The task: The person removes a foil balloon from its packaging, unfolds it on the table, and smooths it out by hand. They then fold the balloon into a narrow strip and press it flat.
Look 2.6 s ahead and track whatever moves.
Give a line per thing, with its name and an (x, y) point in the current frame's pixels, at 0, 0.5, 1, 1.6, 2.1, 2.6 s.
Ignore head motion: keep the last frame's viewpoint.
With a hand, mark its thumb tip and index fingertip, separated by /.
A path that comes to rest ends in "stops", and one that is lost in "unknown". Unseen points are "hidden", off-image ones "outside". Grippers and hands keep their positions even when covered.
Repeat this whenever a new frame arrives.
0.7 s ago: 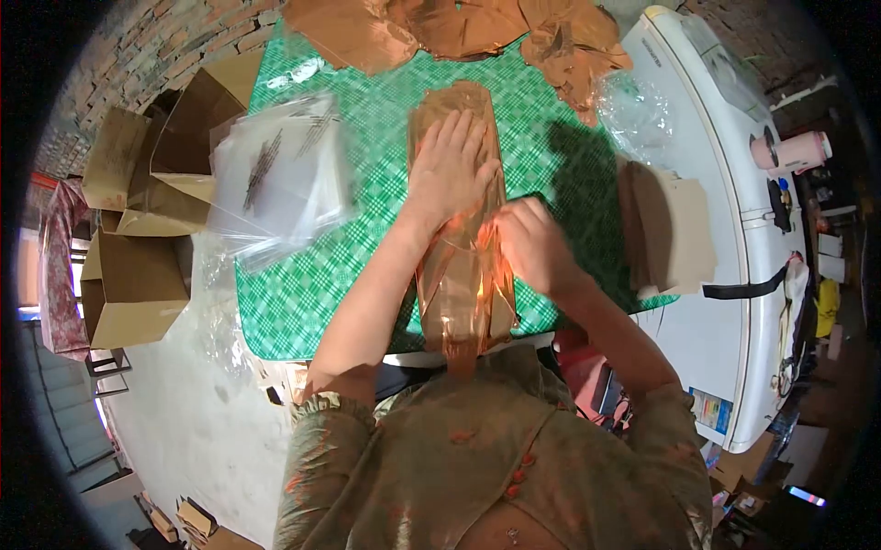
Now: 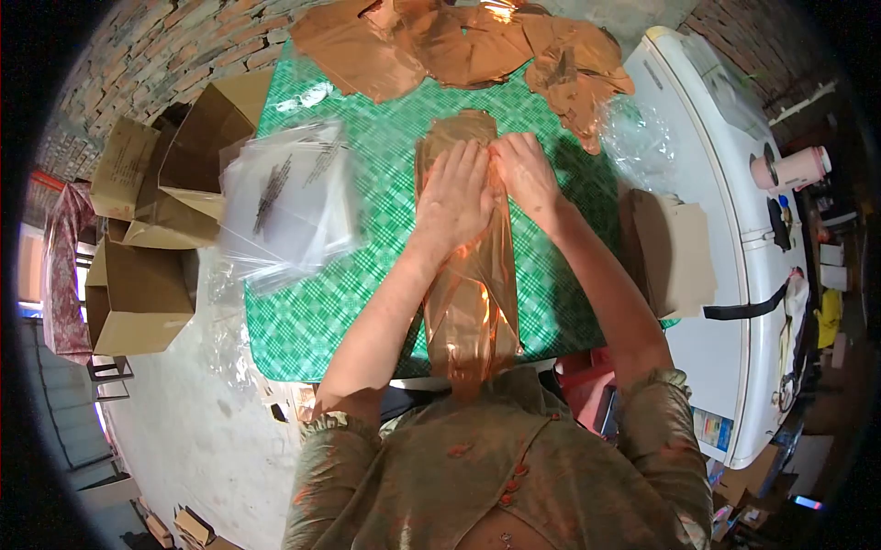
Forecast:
right hand: (499, 159)/(495, 149) (509, 190)/(503, 184) (507, 359)/(499, 345) (463, 459)/(441, 456) outside (531, 547)/(492, 545)

